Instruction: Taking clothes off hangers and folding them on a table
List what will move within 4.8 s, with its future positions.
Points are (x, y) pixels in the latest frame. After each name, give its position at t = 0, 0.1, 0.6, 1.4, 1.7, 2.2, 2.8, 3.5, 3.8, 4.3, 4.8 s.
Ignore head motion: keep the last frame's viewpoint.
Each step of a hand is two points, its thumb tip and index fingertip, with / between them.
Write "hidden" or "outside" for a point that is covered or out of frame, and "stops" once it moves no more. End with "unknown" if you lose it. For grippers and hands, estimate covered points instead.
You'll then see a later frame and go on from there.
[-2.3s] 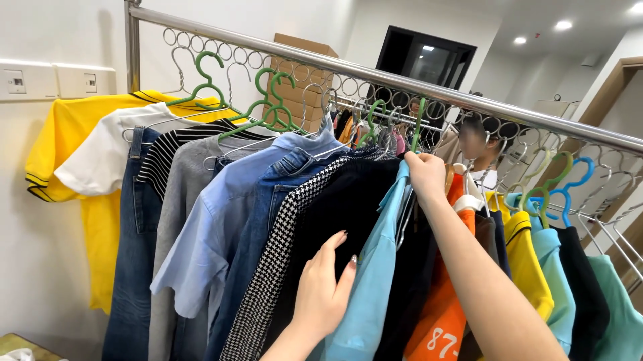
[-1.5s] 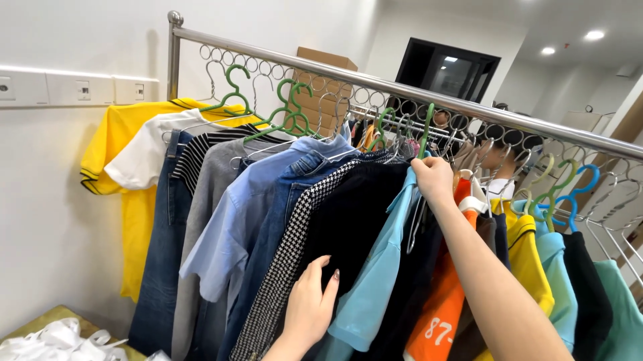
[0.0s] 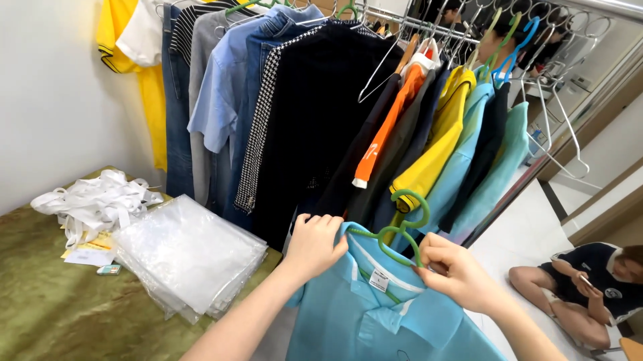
light blue polo shirt: (377, 326) (376, 328) (362, 322) (345, 311) (346, 306) (341, 291) (326, 282) (298, 240) (305, 215) (306, 184) (304, 174)
green plastic hanger: (397, 246) (393, 248) (381, 249) (380, 255) (387, 254) (385, 248) (364, 212) (355, 152) (345, 110) (365, 59) (365, 35)
left hand: (343, 235)/(340, 225) (336, 237)/(331, 232) (307, 226)/(304, 229) (290, 216)/(291, 219) (284, 209)/(282, 217) (281, 217)/(285, 224) (293, 223)/(287, 225) (299, 212)/(292, 218) (299, 197)/(290, 206) (301, 181)/(292, 185) (302, 174)/(294, 178)
right hand: (418, 270)/(435, 276) (414, 272)/(431, 278) (401, 270)/(416, 272) (389, 254)/(413, 270) (406, 256)/(406, 271) (406, 248)/(415, 267) (394, 205)/(389, 239) (345, 101)/(359, 133) (335, 45)/(341, 78) (367, 12)/(362, 35) (377, 2)/(368, 19)

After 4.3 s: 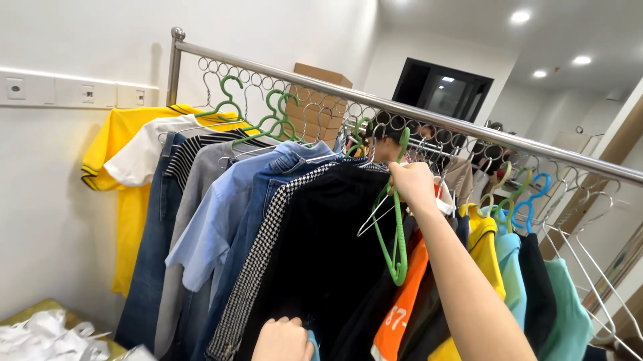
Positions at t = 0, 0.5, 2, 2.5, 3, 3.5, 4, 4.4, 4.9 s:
light blue polo shirt: (313, 347) (309, 326) outside outside outside hidden hidden outside hidden
green plastic hanger: (396, 216) (387, 182) (381, 202) (381, 202) (381, 202) hidden hidden hidden hidden
left hand: (306, 342)/(294, 347) (306, 326)/(294, 328) (294, 328)/(283, 338) outside outside unknown
right hand: (393, 166)/(389, 188) (396, 151)/(387, 165) (402, 193)/(403, 188) outside outside outside outside outside outside

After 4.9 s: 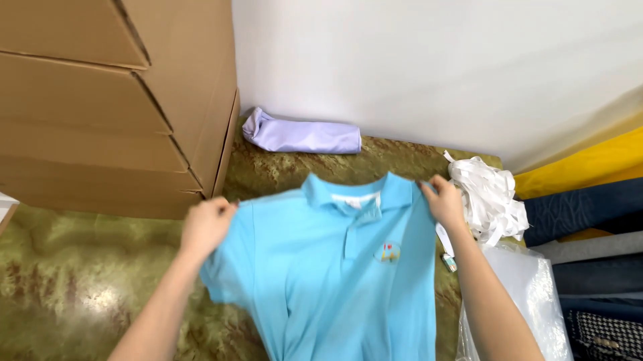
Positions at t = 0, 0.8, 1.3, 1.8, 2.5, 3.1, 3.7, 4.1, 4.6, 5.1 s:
light blue polo shirt: (337, 281) (340, 288) (342, 304) (340, 316) (337, 330) (325, 354) (304, 348) (305, 326) (305, 318) (288, 319)
left hand: (234, 205)/(236, 216) (233, 256)/(198, 252) (189, 245)/(168, 237) (263, 335)/(258, 348) outside outside outside (249, 301)/(235, 275) (248, 294)/(235, 268) (244, 294)/(230, 268)
right hand: (420, 183)/(431, 193) (409, 288)/(421, 293) (430, 282)/(433, 287) (418, 358)/outside outside outside outside (421, 292)/(430, 296) (412, 284)/(420, 295) (366, 298)/(383, 279)

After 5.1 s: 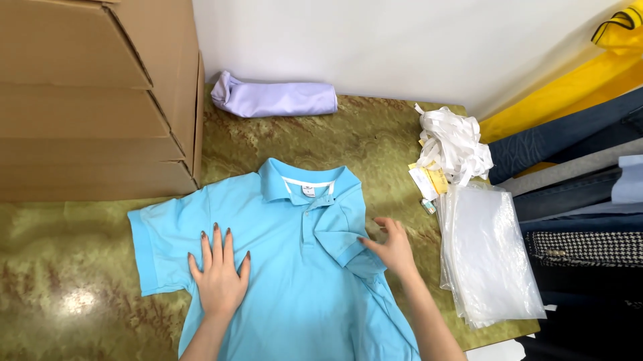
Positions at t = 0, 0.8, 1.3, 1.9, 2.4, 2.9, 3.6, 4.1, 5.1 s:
light blue polo shirt: (291, 271) (288, 274) (237, 283) (226, 280) (250, 262) (333, 209) (347, 223) (351, 240) (338, 242)
left hand: (246, 253)/(228, 231) (222, 253)/(206, 234) (185, 262)/(169, 244) (129, 261)/(120, 265) (181, 265)/(147, 256) (282, 158)/(266, 152) (303, 270)/(295, 268) (304, 265)/(292, 266) (277, 311)/(277, 305)
right hand: (361, 241)/(374, 222) (376, 233)/(387, 245) (259, 190)/(264, 203) (255, 225)/(263, 205) (292, 217)/(297, 209) (389, 144)/(393, 142) (406, 264)/(412, 255) (373, 306)/(395, 317) (376, 304)/(372, 310)

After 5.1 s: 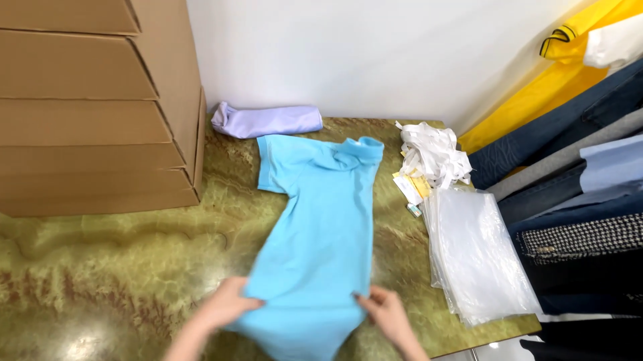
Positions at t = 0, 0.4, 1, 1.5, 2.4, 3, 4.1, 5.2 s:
light blue polo shirt: (320, 241) (274, 257) (287, 238) (303, 259) (282, 260) (290, 252) (258, 273) (311, 265)
left hand: (261, 305)/(262, 300) (188, 284)/(166, 274) (262, 276)/(254, 248) (248, 268)/(247, 260) (282, 220)/(275, 209) (301, 189)/(288, 196) (327, 286)/(327, 268) (354, 226)/(354, 210)
right hand: (355, 296)/(353, 302) (365, 250)/(381, 239) (377, 192)/(384, 197) (402, 245)/(406, 250) (324, 252)/(329, 243) (324, 250)/(325, 245) (346, 249)/(347, 236) (357, 253)/(357, 257)

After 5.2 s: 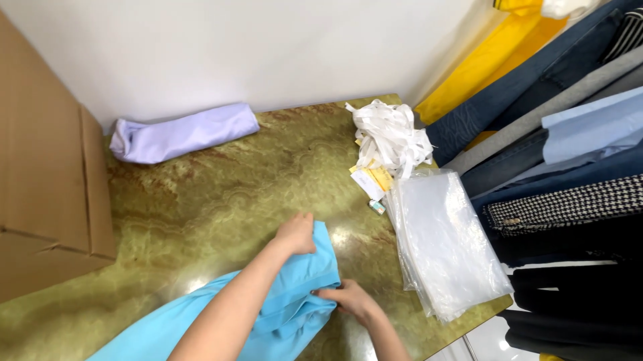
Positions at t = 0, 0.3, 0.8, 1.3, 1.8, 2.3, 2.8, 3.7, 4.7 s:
light blue polo shirt: (266, 311) (271, 306) (282, 291) (267, 306) (268, 313) (270, 306) (263, 302) (269, 306) (251, 325)
left hand: (311, 248)/(309, 225) (304, 240)/(310, 239) (289, 221)/(296, 214) (243, 272)/(248, 272) (285, 247)/(307, 233) (291, 243)/(300, 237) (273, 263)/(281, 229) (263, 258)/(278, 231) (246, 288)/(261, 266)
right hand: (315, 292)/(318, 288) (320, 291)/(318, 277) (340, 252)/(341, 241) (310, 294)/(306, 287) (316, 268)/(322, 260) (309, 276)/(321, 251) (307, 257)/(308, 232) (292, 263)/(299, 226) (267, 307)/(277, 278)

